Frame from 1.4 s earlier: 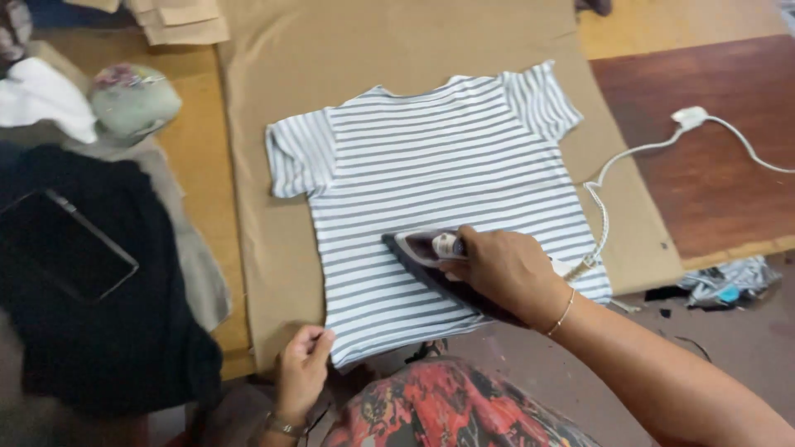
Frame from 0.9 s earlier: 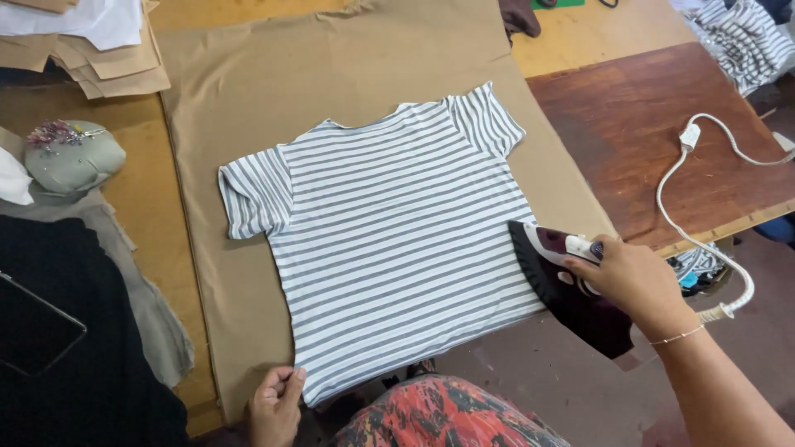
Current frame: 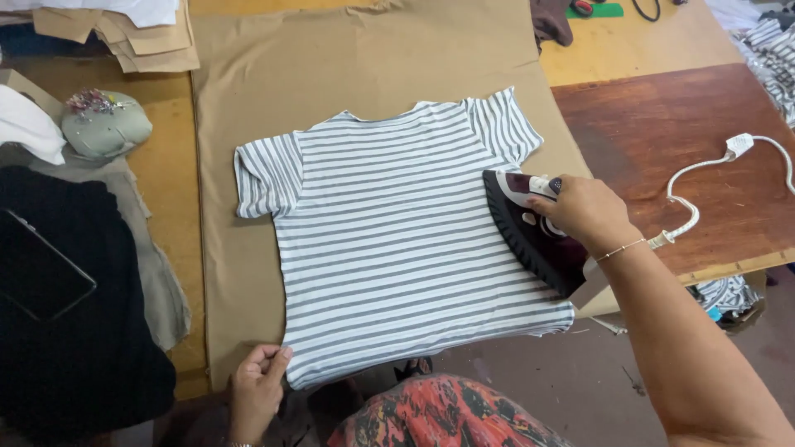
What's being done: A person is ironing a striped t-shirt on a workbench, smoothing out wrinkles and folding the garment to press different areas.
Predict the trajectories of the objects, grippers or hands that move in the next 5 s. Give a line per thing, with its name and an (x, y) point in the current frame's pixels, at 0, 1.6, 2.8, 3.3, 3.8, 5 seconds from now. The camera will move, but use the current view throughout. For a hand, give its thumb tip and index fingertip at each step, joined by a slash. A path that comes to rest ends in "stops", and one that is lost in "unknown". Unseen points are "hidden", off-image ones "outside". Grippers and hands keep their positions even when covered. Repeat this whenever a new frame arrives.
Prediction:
white and grey striped t-shirt: (404, 236) (421, 237) outside (442, 173) (448, 172) (459, 212)
purple and white steam iron: (543, 232) (683, 158) stops
left hand: (287, 348)/(288, 360) (477, 117)/(468, 104) outside (314, 281)/(316, 277) (292, 339)/(318, 332) (188, 320)/(197, 311)
right hand: (529, 200)/(558, 202) (555, 286)/(569, 272) (654, 123)/(645, 105) (576, 248)/(566, 249) (586, 258)/(574, 255) (772, 168)/(694, 140)

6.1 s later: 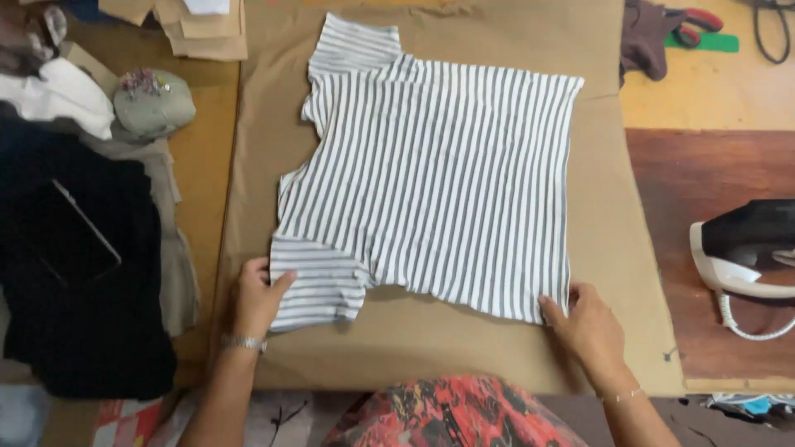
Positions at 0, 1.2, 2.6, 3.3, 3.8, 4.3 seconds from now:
white and grey striped t-shirt: (435, 186) (450, 231) (457, 222) (452, 220) (441, 214) (447, 217)
left hand: (291, 268)/(263, 261) (285, 259)/(279, 265) (300, 114)/(304, 108) (386, 95)/(378, 62) (408, 114)/(400, 105) (433, 141)/(418, 103)
right hand: (546, 293)/(570, 293) (530, 278)/(544, 235) (566, 109)/(579, 113) (496, 138)/(511, 112) (463, 162)/(479, 123) (501, 155)/(508, 115)

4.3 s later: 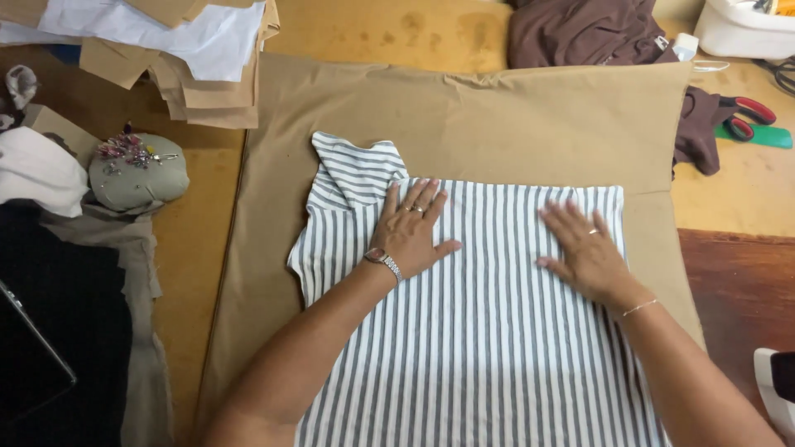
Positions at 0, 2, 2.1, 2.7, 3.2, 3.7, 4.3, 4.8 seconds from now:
purple and white steam iron: (779, 391) hidden outside outside outside outside (401, 329) (336, 263)
left hand: (464, 244)/(446, 193) outside outside/(257, 440) (273, 393)/(277, 388) outside (272, 407)/(264, 394) (318, 195)/(317, 195) (288, 251)/(275, 240)

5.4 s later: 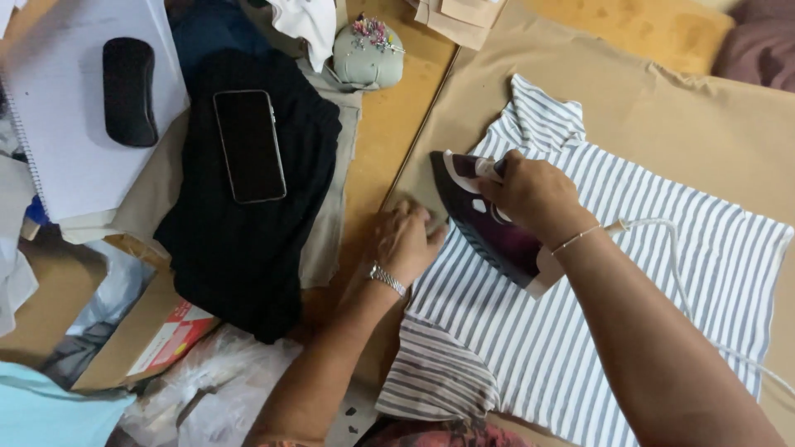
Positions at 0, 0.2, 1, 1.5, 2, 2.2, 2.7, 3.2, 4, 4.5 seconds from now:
purple and white steam iron: (497, 217) (504, 237) (488, 283) (507, 266) (505, 218) (506, 207) (550, 257) (534, 206) (790, 308) (776, 297)
left hand: (440, 225)/(430, 221) (430, 235)/(422, 236) (417, 262)/(410, 262) (416, 264)/(424, 257) (416, 264)/(425, 252) (415, 264)/(425, 253) (416, 260)/(424, 253) (530, 195)/(508, 150) (522, 187)/(499, 146) (520, 183)/(496, 146)
right hand: (484, 182)/(512, 174) (494, 201)/(520, 192) (476, 270)/(498, 250) (498, 248)/(525, 232) (493, 200)/(521, 178) (489, 184)/(517, 168) (542, 239)/(565, 221) (522, 165)/(550, 159) outside outside

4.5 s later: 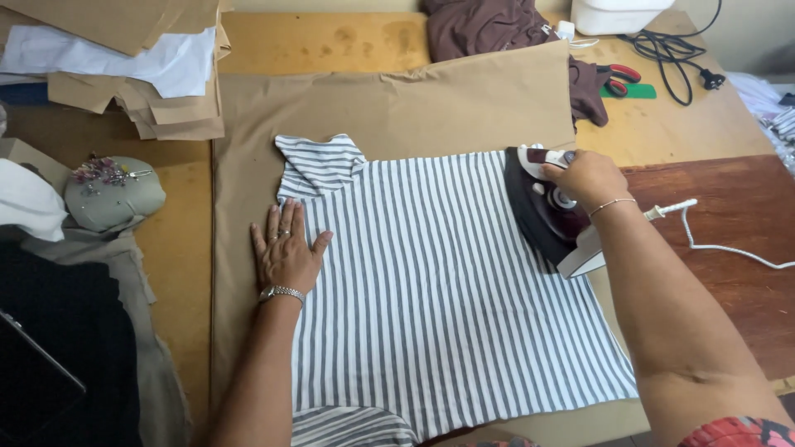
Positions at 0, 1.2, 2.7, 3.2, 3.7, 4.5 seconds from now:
white and grey striped t-shirt: (435, 279) (435, 279) (435, 279) (435, 279) (459, 297) (447, 247)
purple and white steam iron: (553, 209) (604, 319) (727, 354) hidden hidden hidden
left hand: (331, 230)/(296, 206) (330, 247)/(302, 219) outside/(360, 442) outside outside (277, 286)/(302, 293)
right hand: (538, 167)/(572, 171) (592, 274)/(625, 278) (729, 313)/(738, 334) unknown

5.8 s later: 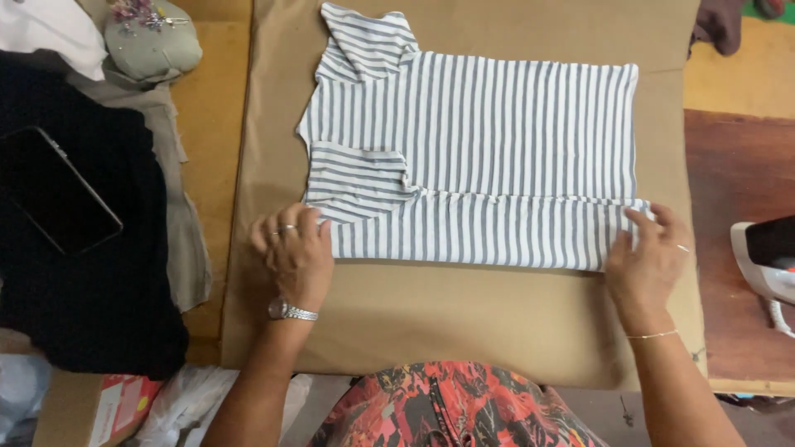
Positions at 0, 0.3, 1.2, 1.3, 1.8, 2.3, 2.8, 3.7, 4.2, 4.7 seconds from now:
white and grey striped t-shirt: (472, 161) (467, 159) (469, 154) (466, 155) (464, 154) (467, 160) (467, 160) (472, 163) (499, 161) (575, 128)
left hand: (330, 220)/(326, 222) (444, 239)/(446, 210) (365, 228)/(352, 222) (364, 228)/(351, 223) (359, 224)/(343, 217) (407, 219)/(389, 185) (470, 247)/(469, 205) (423, 196)/(450, 187) (407, 225)/(403, 221) (413, 216)/(373, 183)
right hand: (617, 234)/(619, 215) (487, 249)/(485, 213) (389, 174)/(391, 154) (379, 175)/(386, 150) (362, 156)/(368, 141) (532, 238)/(530, 224) (591, 254)/(611, 227) (654, 218)/(656, 222) (733, 256)/(726, 225) outside

